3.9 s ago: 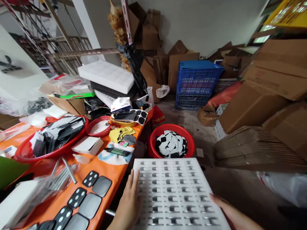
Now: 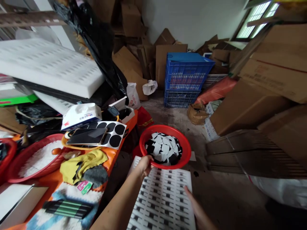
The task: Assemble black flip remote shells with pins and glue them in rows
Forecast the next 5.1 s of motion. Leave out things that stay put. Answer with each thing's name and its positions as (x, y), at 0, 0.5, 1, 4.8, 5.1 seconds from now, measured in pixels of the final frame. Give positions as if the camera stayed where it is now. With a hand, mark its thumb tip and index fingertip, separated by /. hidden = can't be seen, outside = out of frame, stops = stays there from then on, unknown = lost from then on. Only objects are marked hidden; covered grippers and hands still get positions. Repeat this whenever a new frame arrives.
white foam tray of metal parts: (162, 201) (168, 203) (157, 215) stops
red basket of adhesive pads: hidden (157, 162) (152, 174) (154, 187) (154, 187)
right hand: (184, 186)/(176, 186) (182, 166)/(180, 172) (183, 152)/(178, 155) (141, 176)/(145, 174) (154, 169)/(155, 168)

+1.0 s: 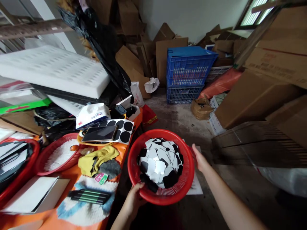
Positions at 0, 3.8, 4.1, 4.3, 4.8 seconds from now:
red basket of adhesive pads: (161, 166) (163, 174) stops
right hand: (189, 145)/(185, 148) (150, 168)/(154, 167) (163, 162)/(163, 160) (166, 161)/(165, 156) (153, 174)/(153, 165)

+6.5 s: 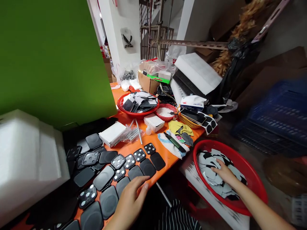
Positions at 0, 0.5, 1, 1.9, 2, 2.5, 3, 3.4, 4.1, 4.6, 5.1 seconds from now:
bunch of black adhesive pads on white backing: (211, 163) (219, 160) (168, 143) (165, 139) stops
blue and white cloth: (173, 144) (173, 144) (173, 144) (179, 130) (179, 128) (180, 132) stops
black square adhesive pad: hidden hidden hidden hidden hidden (152, 147) (152, 153) (147, 159) (151, 159) (151, 159) (148, 160)
black ribbed flip remote shell: (106, 176) (106, 176) (106, 176) (106, 176) (106, 176) (106, 176) (106, 176) (108, 172) (112, 165) (80, 194) (85, 174)
left hand: (147, 184)/(150, 179) (160, 180)/(164, 170) (165, 180)/(166, 165) (167, 182)/(164, 164) (167, 182)/(164, 164) (166, 176)/(163, 161) (152, 168)/(150, 161) (106, 178)/(106, 174) (111, 174)/(110, 167) (57, 191)/(84, 178) (70, 171)/(85, 165)
right hand: (212, 164)/(213, 157) (216, 156)/(214, 150) (165, 140)/(163, 136) (167, 143)/(167, 144) (167, 139)/(167, 141) (153, 148)/(158, 148) (153, 152)/(156, 155) (148, 159)/(152, 162) (152, 159)/(155, 162) (152, 161)/(154, 160) (149, 163)/(151, 161)

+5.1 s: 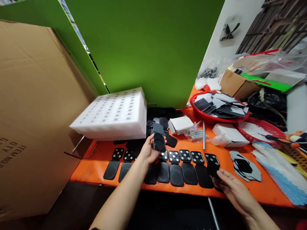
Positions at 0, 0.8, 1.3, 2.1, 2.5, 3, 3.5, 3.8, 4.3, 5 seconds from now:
black square adhesive pad: (213, 169) (168, 142) (148, 153) (148, 154) (147, 156) (150, 144) (158, 137) (164, 138) (159, 131) (161, 129)
black ribbed flip remote shell: (159, 141) (159, 128) stops
black flip remote shell: (139, 153) (139, 153) (139, 153) (139, 153) (139, 153) (142, 146) (146, 144) (147, 143) (149, 141) (152, 138)
left hand: (155, 134)/(162, 136) (124, 151)/(126, 148) (131, 157)/(134, 154) (128, 159)/(133, 152) (134, 163)/(135, 150) (139, 148)/(137, 142) (142, 149)/(143, 142) (145, 148)/(143, 141) (147, 146)/(144, 139) (154, 145)/(152, 135)
right hand: (216, 173)/(215, 172) (169, 144)/(170, 146) (150, 149)/(151, 149) (147, 150)/(147, 150) (147, 151)/(144, 152) (153, 144)/(152, 145) (160, 139)/(160, 139) (165, 139)/(165, 140) (161, 132)/(161, 132) (163, 131)/(164, 131)

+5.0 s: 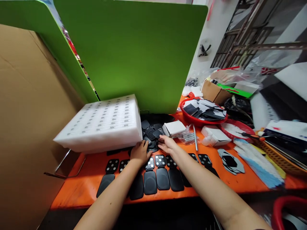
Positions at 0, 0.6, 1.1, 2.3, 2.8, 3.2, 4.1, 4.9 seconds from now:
black square adhesive pad: (157, 135) (179, 144) (257, 158) (206, 159) stops
black flip remote shell: (148, 145) (149, 145) (138, 151) stops
left hand: (151, 152)/(149, 142) (152, 149)/(154, 143) (162, 178)/(163, 190) (228, 197)/(217, 173) unknown
right hand: (160, 136)/(161, 137) (185, 148)/(186, 148) (245, 159)/(243, 159) (210, 160)/(215, 164) (209, 159)/(215, 163) (208, 159)/(214, 162) (207, 167)/(202, 164) (228, 161)/(234, 160)

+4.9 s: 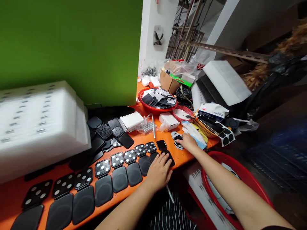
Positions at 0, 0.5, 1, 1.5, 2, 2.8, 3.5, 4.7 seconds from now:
black square adhesive pad: (178, 139) (179, 137) (151, 141) (150, 147) (150, 147) (151, 147) (149, 146) hidden
black square adhesive pad: hidden hidden hidden hidden hidden hidden (176, 139) (147, 148)
left hand: (172, 172)/(172, 160) (163, 173)/(160, 160) (163, 173)/(160, 160) (165, 174)/(159, 159) (165, 174)/(159, 159) (165, 174)/(160, 159) (165, 174)/(160, 158) (154, 176)/(150, 162)
right hand: (177, 140)/(181, 138) (175, 136)/(180, 141) (153, 140)/(156, 143) (151, 146)/(156, 148) (151, 145)/(157, 147) (151, 145)/(156, 148) (151, 154)/(147, 152) (150, 147)/(152, 151)

